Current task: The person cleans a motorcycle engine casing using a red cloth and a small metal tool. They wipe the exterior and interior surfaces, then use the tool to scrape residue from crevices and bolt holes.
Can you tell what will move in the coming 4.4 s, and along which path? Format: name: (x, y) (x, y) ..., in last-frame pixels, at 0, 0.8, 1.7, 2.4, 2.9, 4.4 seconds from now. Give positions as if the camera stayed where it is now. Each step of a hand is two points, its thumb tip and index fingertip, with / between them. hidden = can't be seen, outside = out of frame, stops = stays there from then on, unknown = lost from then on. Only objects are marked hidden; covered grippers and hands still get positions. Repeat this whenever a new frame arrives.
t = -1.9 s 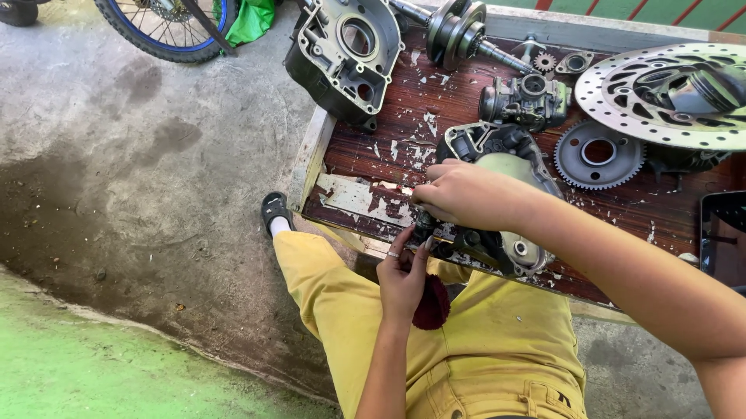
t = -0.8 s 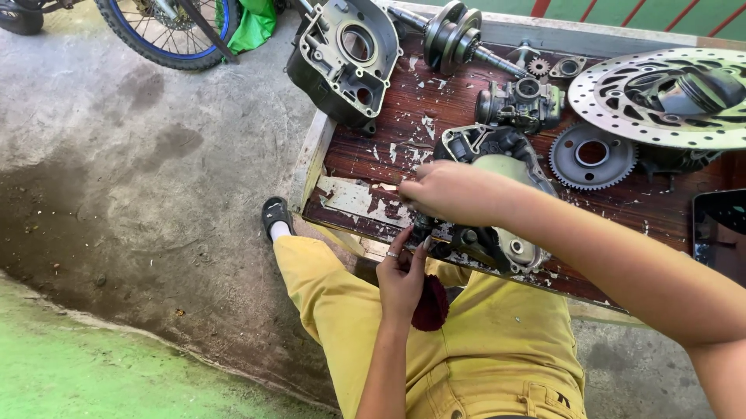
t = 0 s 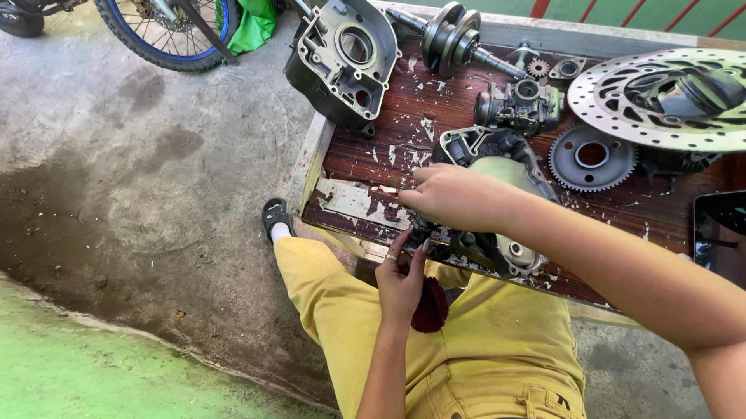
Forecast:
right hand: (417, 206)/(423, 201) (417, 200)/(423, 199) (414, 199)/(422, 198) (424, 205)/(426, 193) (429, 229)/(421, 208) (423, 220)/(428, 207)

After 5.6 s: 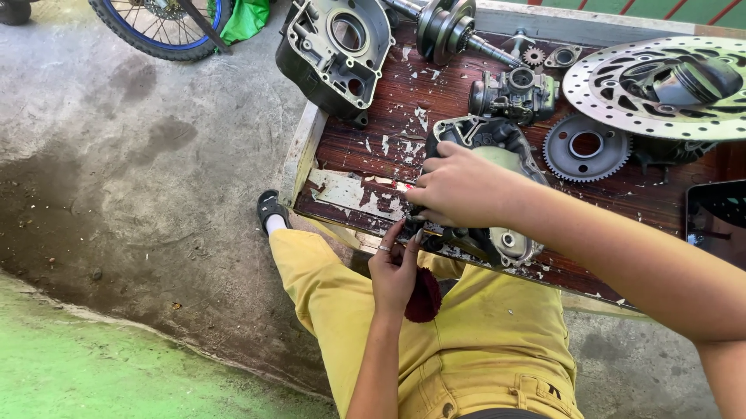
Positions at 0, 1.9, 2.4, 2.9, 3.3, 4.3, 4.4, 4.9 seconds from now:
dark red cloth: (423, 296) (422, 289) (408, 297) (395, 290) (365, 272) (389, 288) (399, 289) (340, 293)
small metal gear on a shaft: hidden hidden (524, 338) (458, 239) (450, 259) (448, 288) (460, 294) (450, 277)
left hand: (415, 240)/(406, 225) (382, 243)/(392, 223) (374, 259)/(382, 238) (450, 281)/(429, 249) (433, 271)/(424, 261) (349, 247)/(386, 257) (372, 242)/(395, 256) (306, 279)/(337, 288)

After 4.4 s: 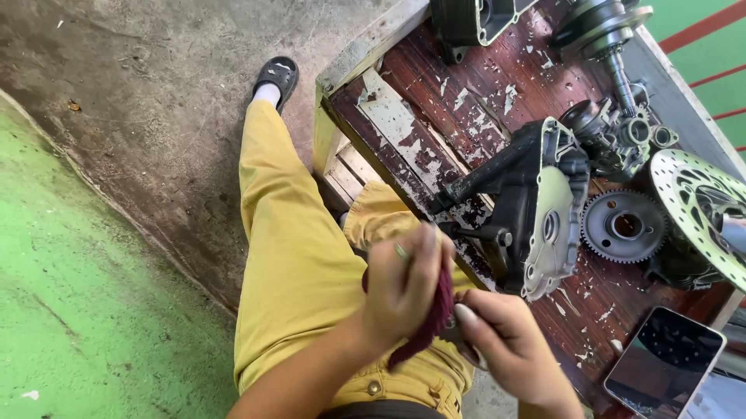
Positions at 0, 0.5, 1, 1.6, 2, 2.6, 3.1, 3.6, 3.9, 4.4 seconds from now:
dark red cloth: (434, 305) (383, 280) (336, 254) (343, 243) stops
small metal gear on a shaft: (456, 325) (464, 309) (455, 199) (468, 200) (478, 187) (477, 172) (469, 178) stops
left hand: (434, 236)/(446, 265) (349, 236)/(379, 269) (438, 227)/(423, 200) (436, 223)/(435, 199) stops
right hand: (470, 321)/(458, 324) (472, 303)/(462, 311) (478, 195)/(504, 203) (480, 187)/(504, 205) (485, 177)/(511, 193) (473, 172)/(496, 172) (468, 178)/(490, 179) (475, 178)/(499, 181) (476, 179)/(500, 184) (470, 178)/(494, 180)

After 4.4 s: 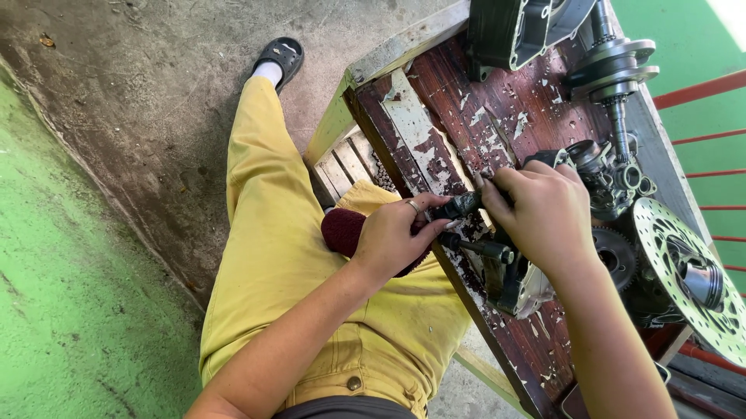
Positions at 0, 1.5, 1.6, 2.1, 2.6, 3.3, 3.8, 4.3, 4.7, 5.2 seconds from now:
small metal gear on a shaft: (480, 186) (478, 192) (472, 200) (471, 208) (469, 211) (476, 208) (473, 208) (483, 199) stops
right hand: (482, 186)/(502, 192) (489, 189)/(507, 198) (484, 193)/(502, 202) (479, 210)/(498, 212) (475, 211)/(492, 208) (478, 214)/(502, 210) (478, 213)/(495, 212) (485, 199)/(504, 198) (480, 206)/(503, 207) (481, 204)/(508, 202)

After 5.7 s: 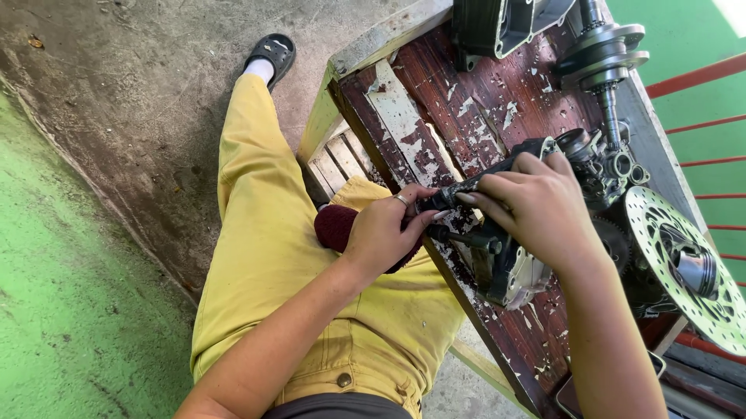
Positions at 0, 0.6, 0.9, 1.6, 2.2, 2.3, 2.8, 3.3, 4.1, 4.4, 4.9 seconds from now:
dark red cloth: (335, 228) (332, 231) (332, 231) (333, 230) (334, 231) (335, 232) (336, 231) (336, 229) (373, 258) (375, 268) (379, 282)
left hand: (431, 214)/(431, 196) (431, 215)/(430, 197) (434, 217)/(431, 198) (435, 219)/(433, 200) (435, 220)/(434, 199) (436, 219)/(434, 198) (434, 217)/(433, 196) (428, 220)/(426, 201) (412, 216)/(413, 200) (411, 228)/(413, 210) (415, 242)/(413, 226)
right hand: (471, 202)/(490, 195) (473, 197)/(494, 198) (477, 184)/(498, 189) (472, 183)/(495, 187) (473, 186)/(496, 191) (472, 184)/(494, 191) (471, 187)/(494, 194) (469, 188)/(489, 202) (452, 183)/(461, 192) (448, 205)/(457, 210) (484, 175)/(494, 186)

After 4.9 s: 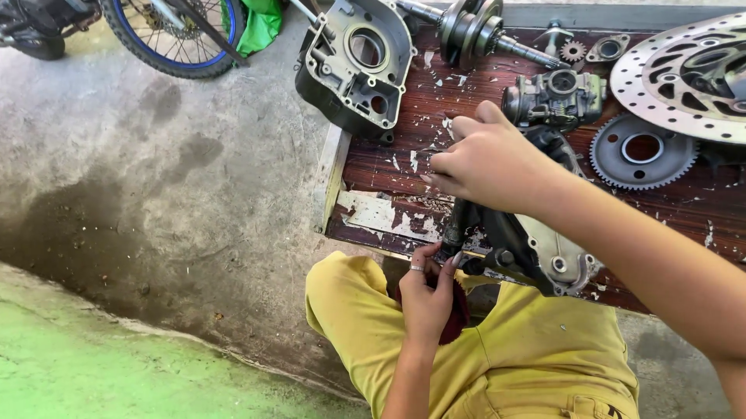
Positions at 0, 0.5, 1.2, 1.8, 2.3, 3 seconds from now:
right hand: (433, 179)/(451, 175) (433, 186)/(453, 179) (438, 198)/(456, 191) (444, 176)/(461, 164) (439, 178)/(447, 166) (436, 180)/(443, 177)

